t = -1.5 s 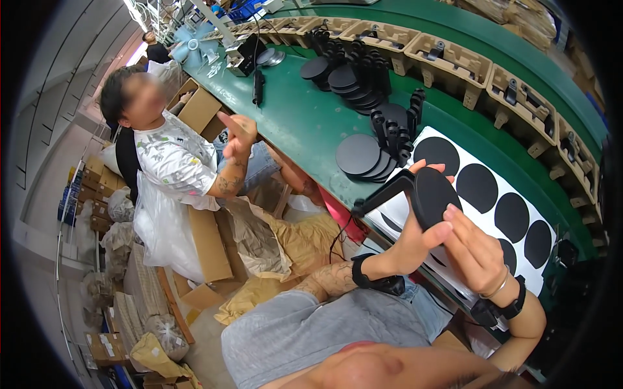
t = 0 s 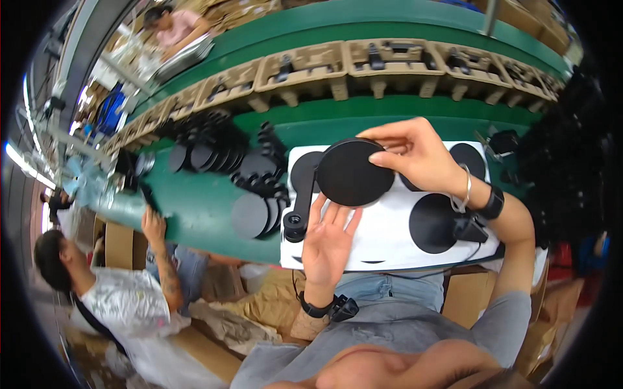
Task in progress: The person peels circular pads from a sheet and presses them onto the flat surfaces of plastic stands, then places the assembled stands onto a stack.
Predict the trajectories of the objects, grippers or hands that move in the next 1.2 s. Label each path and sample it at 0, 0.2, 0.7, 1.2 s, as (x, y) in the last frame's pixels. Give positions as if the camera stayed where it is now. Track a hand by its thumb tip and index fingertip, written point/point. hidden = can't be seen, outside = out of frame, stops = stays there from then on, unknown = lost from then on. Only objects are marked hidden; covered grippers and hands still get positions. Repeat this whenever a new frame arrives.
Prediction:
black plastic stand with round base: (352, 173) (354, 97) hidden hidden
left hand: (324, 226)/(325, 187) (320, 229)/(328, 193) (337, 226)/(337, 189) (366, 205)/(360, 171)
right hand: (376, 158)/(363, 137) (364, 80)/(357, 65) (349, 28)/(350, 25) (368, 47)/(372, 42)

